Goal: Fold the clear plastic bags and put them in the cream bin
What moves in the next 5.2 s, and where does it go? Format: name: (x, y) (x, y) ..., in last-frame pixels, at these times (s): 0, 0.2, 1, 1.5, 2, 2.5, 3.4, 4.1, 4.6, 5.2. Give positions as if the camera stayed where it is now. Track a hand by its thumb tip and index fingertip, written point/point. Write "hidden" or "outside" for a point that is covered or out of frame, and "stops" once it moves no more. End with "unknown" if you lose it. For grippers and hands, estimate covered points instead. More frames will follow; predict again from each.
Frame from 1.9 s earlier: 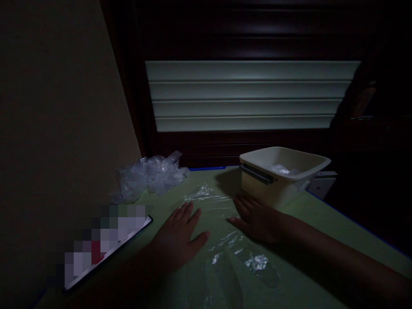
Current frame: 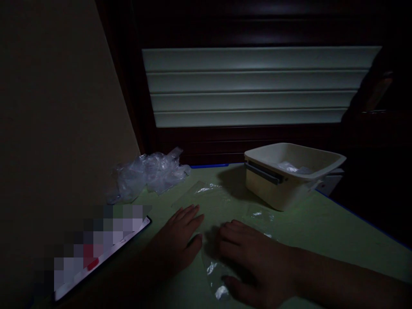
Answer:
left hand: (196, 237)/(205, 219) (197, 236)/(205, 219) (195, 248)/(209, 246) (203, 238)/(206, 245) (203, 241)/(206, 243) (213, 261)/(213, 260) (208, 250)/(208, 244) (208, 250)/(209, 245) (205, 244)/(210, 235) (203, 244)/(212, 239)
right hand: (231, 284)/(219, 266) (226, 280)/(219, 275) (223, 249)/(226, 258) (223, 235)/(224, 245) (226, 233)/(220, 225) (222, 230)/(217, 221) (225, 248)/(211, 242) (226, 246)/(217, 236) (227, 237)/(223, 239) (226, 252)/(222, 258)

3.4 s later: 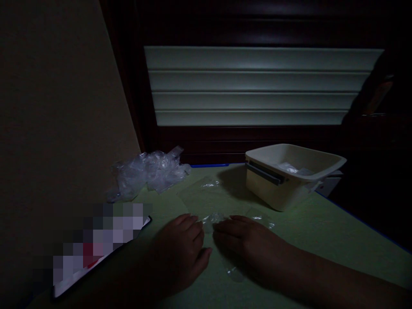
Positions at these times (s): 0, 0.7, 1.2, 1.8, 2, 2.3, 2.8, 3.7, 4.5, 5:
left hand: (208, 249)/(208, 243) (208, 249)/(209, 244) (205, 243)/(211, 234) (203, 243)/(213, 239) (201, 244)/(213, 234) (207, 248)/(212, 245) (209, 244)/(212, 252) (209, 248)/(214, 251) (210, 248)/(210, 252) (209, 248)/(209, 252)
right hand: (226, 247)/(211, 241) (226, 246)/(217, 235) (228, 237)/(223, 238) (226, 251)/(222, 258) (226, 250)/(224, 258) (225, 251)/(221, 259) (223, 262)/(216, 255) (226, 238)/(217, 236) (226, 230)/(226, 215) (231, 226)/(227, 232)

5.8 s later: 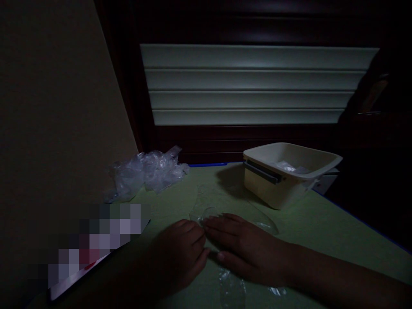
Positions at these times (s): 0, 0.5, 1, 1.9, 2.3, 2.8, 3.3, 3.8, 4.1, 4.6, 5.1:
clear plastic glove-shaped bag: (219, 221) (217, 230) (216, 229) (217, 227) (216, 228) (215, 228) (217, 225) (218, 225) (217, 224) (217, 226) (219, 222)
left hand: (207, 249)/(208, 250) (208, 248)/(207, 249) (208, 253)/(206, 255) (207, 259)/(209, 261) (209, 251)/(206, 258) (208, 249)/(206, 257) (212, 252)/(208, 258) (212, 255)/(207, 259) (213, 257)/(216, 254) (210, 254)/(211, 253) (213, 261)/(212, 259)
right hand: (218, 258)/(200, 234) (225, 233)/(214, 216) (224, 227)/(217, 224) (234, 257)/(230, 265) (234, 287)/(222, 259) (228, 255)/(223, 255) (225, 237)/(223, 229) (226, 227)/(228, 217) (227, 228)/(226, 227) (233, 231)/(223, 231) (227, 291)/(209, 236)

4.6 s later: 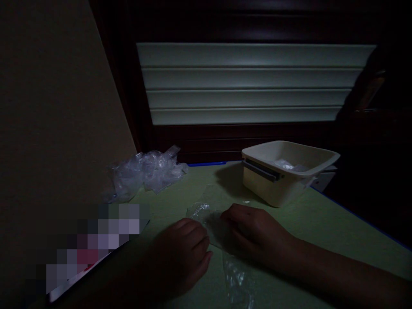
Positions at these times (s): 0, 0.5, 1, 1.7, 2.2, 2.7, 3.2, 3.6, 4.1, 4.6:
left hand: (210, 253)/(211, 251) (212, 259)/(212, 258) (212, 259)/(213, 259) (209, 255)/(208, 255) (201, 262)/(203, 264) (191, 272)/(200, 272) (206, 266)/(203, 264) (208, 261)/(200, 264) (207, 263)/(202, 265) (208, 265)/(204, 266)
right hand: (232, 229)/(222, 229) (227, 289)/(208, 235) (229, 257)/(218, 218) (223, 233)/(215, 214) (224, 235)/(215, 224) (228, 279)/(227, 289) (233, 274)/(230, 279) (229, 302)/(219, 267) (225, 247)/(231, 260) (224, 241)/(224, 240)

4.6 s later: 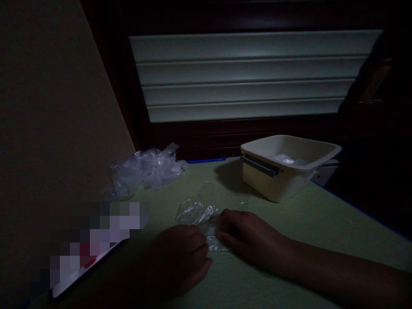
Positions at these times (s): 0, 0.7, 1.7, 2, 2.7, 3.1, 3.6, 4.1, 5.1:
left hand: (207, 261)/(204, 261) (211, 264)/(208, 260) (209, 258)/(208, 255) (207, 259)/(207, 256) (208, 254)/(206, 252) (207, 256)/(210, 252) (210, 260)/(210, 257) (211, 260)/(211, 256) (209, 260)/(207, 262)
right hand: (222, 237)/(223, 236) (222, 227)/(215, 225) (223, 263)/(213, 220) (221, 263)/(204, 219) (228, 222)/(217, 208) (220, 227)/(213, 215) (248, 267)/(240, 256) (236, 264)/(231, 266) (231, 244)/(230, 252)

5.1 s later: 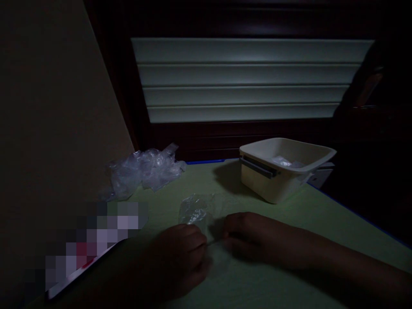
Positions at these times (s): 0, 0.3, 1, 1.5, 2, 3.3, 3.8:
clear plastic glove-shaped bag: (210, 221) (210, 222) (211, 219) (214, 220) (216, 223) (218, 222) (221, 222)
left hand: (207, 260)/(205, 262) (211, 262)/(208, 260) (198, 236)/(195, 249) (199, 235)/(197, 250) (202, 235)/(202, 248) (193, 264)/(210, 265) (193, 267)/(214, 260)
right hand: (229, 244)/(228, 252) (230, 244)/(228, 251) (249, 246)/(241, 240) (244, 230)/(250, 238) (250, 244)/(258, 246) (259, 239)/(260, 247) outside/(213, 253)

